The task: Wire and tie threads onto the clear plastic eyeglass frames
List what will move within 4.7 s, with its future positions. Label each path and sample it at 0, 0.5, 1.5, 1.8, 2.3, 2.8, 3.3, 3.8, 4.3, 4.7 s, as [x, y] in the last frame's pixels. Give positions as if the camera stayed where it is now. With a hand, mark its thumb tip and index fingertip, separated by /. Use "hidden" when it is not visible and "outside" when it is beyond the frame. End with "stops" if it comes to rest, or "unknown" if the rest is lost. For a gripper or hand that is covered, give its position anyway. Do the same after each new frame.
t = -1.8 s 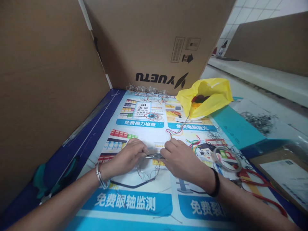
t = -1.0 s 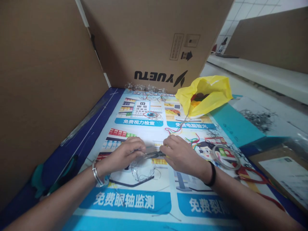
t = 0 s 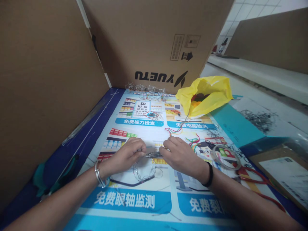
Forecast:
clear plastic frame piece with thin wire: [144, 169] [144, 168] [144, 167] [145, 167] [146, 163] [147, 163] [147, 164] [146, 164] [147, 163] [147, 167]

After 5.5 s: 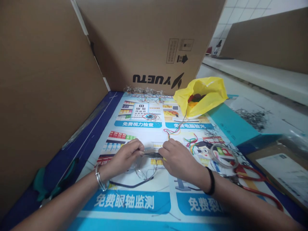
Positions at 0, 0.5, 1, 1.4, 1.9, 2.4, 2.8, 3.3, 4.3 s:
needle-nose pliers with yellow handles: [156, 155] [156, 156] [166, 149] [167, 156] [168, 157] [166, 155] stops
left hand: [142, 151]/[142, 155] [143, 152]/[143, 156] [142, 152]/[142, 155] [141, 153]/[144, 156] [142, 154]/[144, 157] [143, 155]/[144, 157] [145, 155]/[148, 157] [141, 154]/[144, 155] [142, 151]/[142, 154]
right hand: [164, 157]/[163, 157] [163, 158]/[162, 158] [171, 152]/[173, 151] [170, 159]/[176, 159] [173, 159]/[178, 159] [171, 157]/[175, 157] [170, 157]/[173, 159] stops

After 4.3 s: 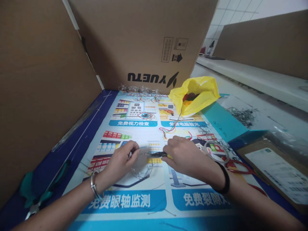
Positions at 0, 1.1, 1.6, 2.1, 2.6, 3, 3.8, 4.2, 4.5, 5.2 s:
needle-nose pliers with yellow handles: [161, 154] [157, 152] [156, 153] [156, 154] [154, 153] [153, 153] [154, 153] [154, 153] [154, 153] [153, 151]
right hand: [165, 157]/[170, 155] [165, 152]/[167, 154] [164, 152]/[165, 155] [164, 153]/[165, 155] [159, 155]/[163, 154] [157, 156]/[161, 153] [156, 157]/[161, 156] [157, 157]/[160, 154] [156, 157]/[160, 155] [156, 155]/[159, 152]

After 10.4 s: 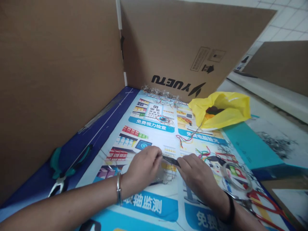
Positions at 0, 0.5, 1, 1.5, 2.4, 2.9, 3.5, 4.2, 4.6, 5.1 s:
clear plastic frame piece with thin wire: [167, 172] [156, 156] [156, 155] [153, 152] [150, 149] [150, 149] [155, 148] [156, 150] [156, 152] [157, 149]
needle-nose pliers with yellow handles: [174, 162] [165, 148] [164, 148] [164, 147] [169, 144] hidden hidden hidden hidden hidden
left hand: [159, 157]/[161, 159] [153, 144]/[153, 146] [152, 143]/[152, 145] [150, 141]/[151, 142] [149, 138]/[149, 139] [149, 139]/[150, 140] [150, 145]/[155, 144] [148, 146]/[149, 152] [151, 148]/[155, 150] [151, 150]/[156, 148]
right hand: [179, 165]/[180, 166] [168, 151]/[172, 153] [168, 151]/[170, 151] [166, 150]/[170, 149] [169, 150]/[168, 143] [158, 154]/[154, 143] [162, 147]/[157, 139] [163, 148]/[155, 143] [163, 150]/[155, 143] [165, 149]/[157, 141]

